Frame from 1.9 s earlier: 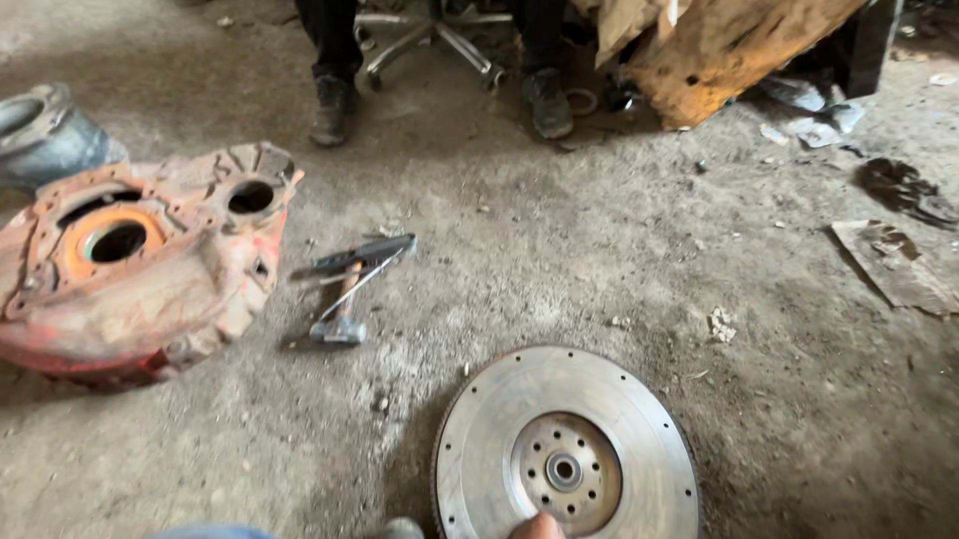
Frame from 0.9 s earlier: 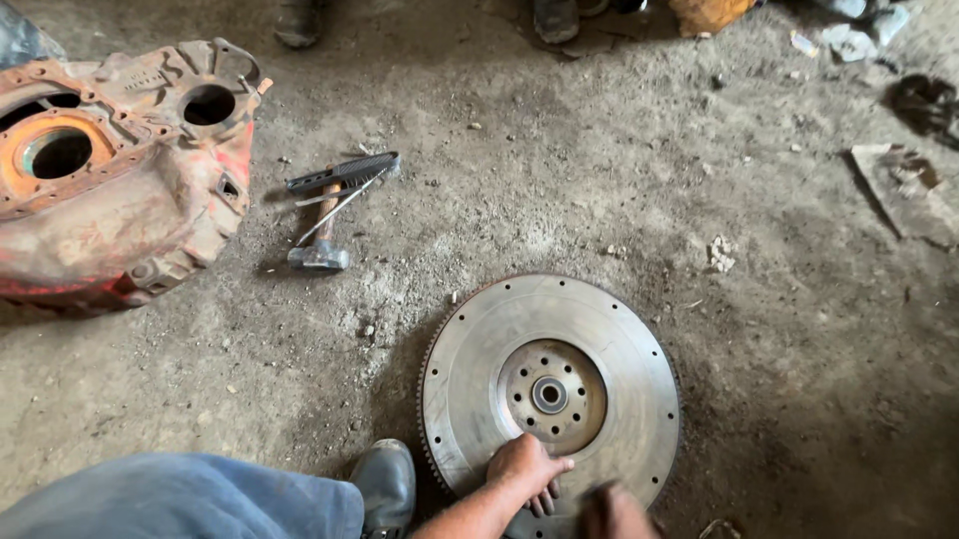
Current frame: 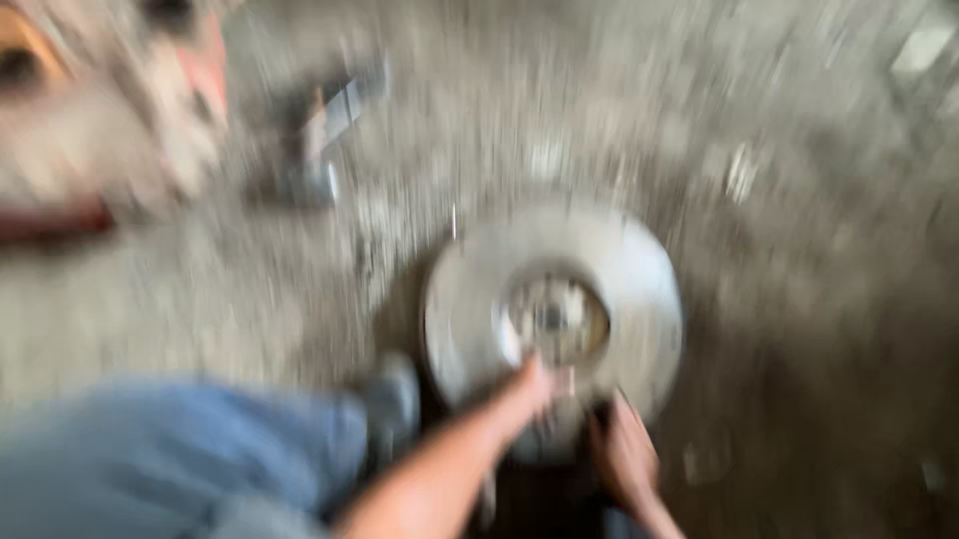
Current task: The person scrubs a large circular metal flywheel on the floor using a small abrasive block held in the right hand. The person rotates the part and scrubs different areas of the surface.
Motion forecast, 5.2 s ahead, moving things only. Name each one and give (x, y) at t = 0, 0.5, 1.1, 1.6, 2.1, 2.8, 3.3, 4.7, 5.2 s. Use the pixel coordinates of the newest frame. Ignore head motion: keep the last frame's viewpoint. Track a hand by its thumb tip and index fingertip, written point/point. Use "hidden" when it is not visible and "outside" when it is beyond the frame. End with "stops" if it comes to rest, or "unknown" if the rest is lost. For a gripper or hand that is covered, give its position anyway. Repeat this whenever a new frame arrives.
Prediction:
small dark abrasive block: (602, 409) (629, 371) (618, 377) (646, 371) (666, 370) (639, 409) (643, 418) (654, 393) (659, 386)
left hand: (577, 371)/(551, 367) (577, 359)/(556, 382) (578, 358)/(558, 383) (574, 364)/(551, 389) (576, 372)/(554, 399) (581, 377)/(558, 405) stops
right hand: (592, 410)/(614, 393) (610, 378)/(623, 375) (604, 380)/(617, 375) (628, 380)/(638, 385) (652, 370)/(672, 373) (625, 411)/(641, 413) (633, 418)/(652, 415) (637, 409)/(661, 387) (644, 386)/(657, 378)

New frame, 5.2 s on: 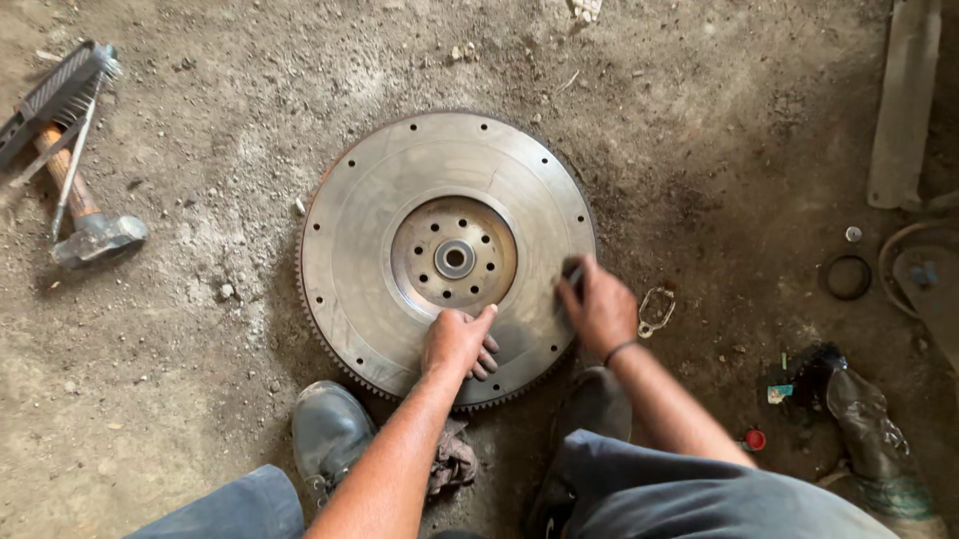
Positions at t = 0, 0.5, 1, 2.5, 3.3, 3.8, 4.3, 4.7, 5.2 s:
small dark abrasive block: (572, 277) (570, 294) (585, 299) (543, 327) (554, 243) (569, 244) (569, 276) (544, 339) (551, 336)
right hand: (559, 285)/(568, 269) (556, 307)/(575, 305) (570, 311)/(590, 307) (538, 339)/(548, 322) (541, 258)/(551, 252) (558, 261)/(571, 256) (562, 289)/(572, 279) (540, 347)/(543, 335) (550, 339)/(554, 330)

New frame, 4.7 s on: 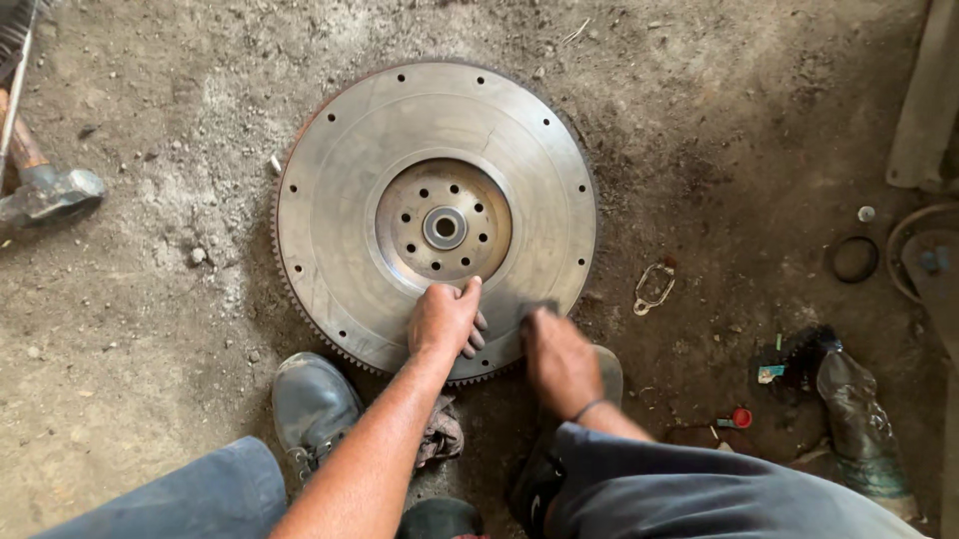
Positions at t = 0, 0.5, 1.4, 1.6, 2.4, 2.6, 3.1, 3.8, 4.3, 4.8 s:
small dark abrasive block: (538, 314) (546, 311) (556, 269) (534, 295) (537, 238) (541, 239) (545, 246) (552, 244) (540, 242) (538, 252)
left hand: (479, 277)/(479, 324) (480, 275)/(480, 322) (507, 289)/(493, 326) (515, 279)/(499, 305) (507, 273)/(489, 263) (505, 340)/(493, 322) (455, 418)/(446, 392) (151, 375)/(165, 351) (143, 396)/(128, 388) (289, 155)/(237, 108)
right hand: (534, 323)/(538, 310) (545, 314)/(550, 305) (546, 293)/(553, 261) (524, 317)/(525, 293) (522, 268)/(525, 234) (518, 280)/(525, 235) (515, 299)/(531, 239) (521, 300)/(538, 244) (510, 301)/(528, 245) (507, 301)/(528, 253)

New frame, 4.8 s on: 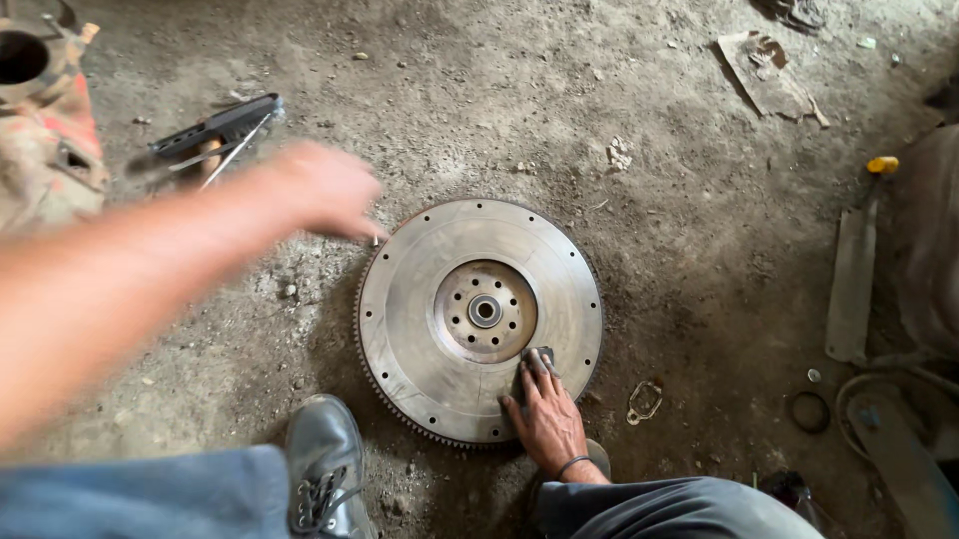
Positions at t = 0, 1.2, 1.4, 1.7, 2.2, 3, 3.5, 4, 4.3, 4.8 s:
small dark abrasive block: (538, 361) (559, 308) (560, 347) (572, 268) (582, 295) (461, 194) (458, 198) (423, 216) (536, 219) (512, 207)
left hand: (381, 246)/(353, 214) (442, 331)/(419, 291) (443, 330)/(418, 290) (443, 331)/(419, 290) (442, 330)/(417, 291) (441, 336)/(415, 291) (443, 338)/(415, 293) (445, 338)/(420, 294) stops
right hand: (507, 400)/(529, 361) (522, 347)/(551, 306) (523, 385)/(555, 341) (534, 301)/(562, 262) (549, 324)/(577, 287) (430, 232)/(444, 195) (438, 234)/(453, 201) (406, 254)/(422, 210) (505, 246)/(532, 217) (484, 244)/(509, 207)

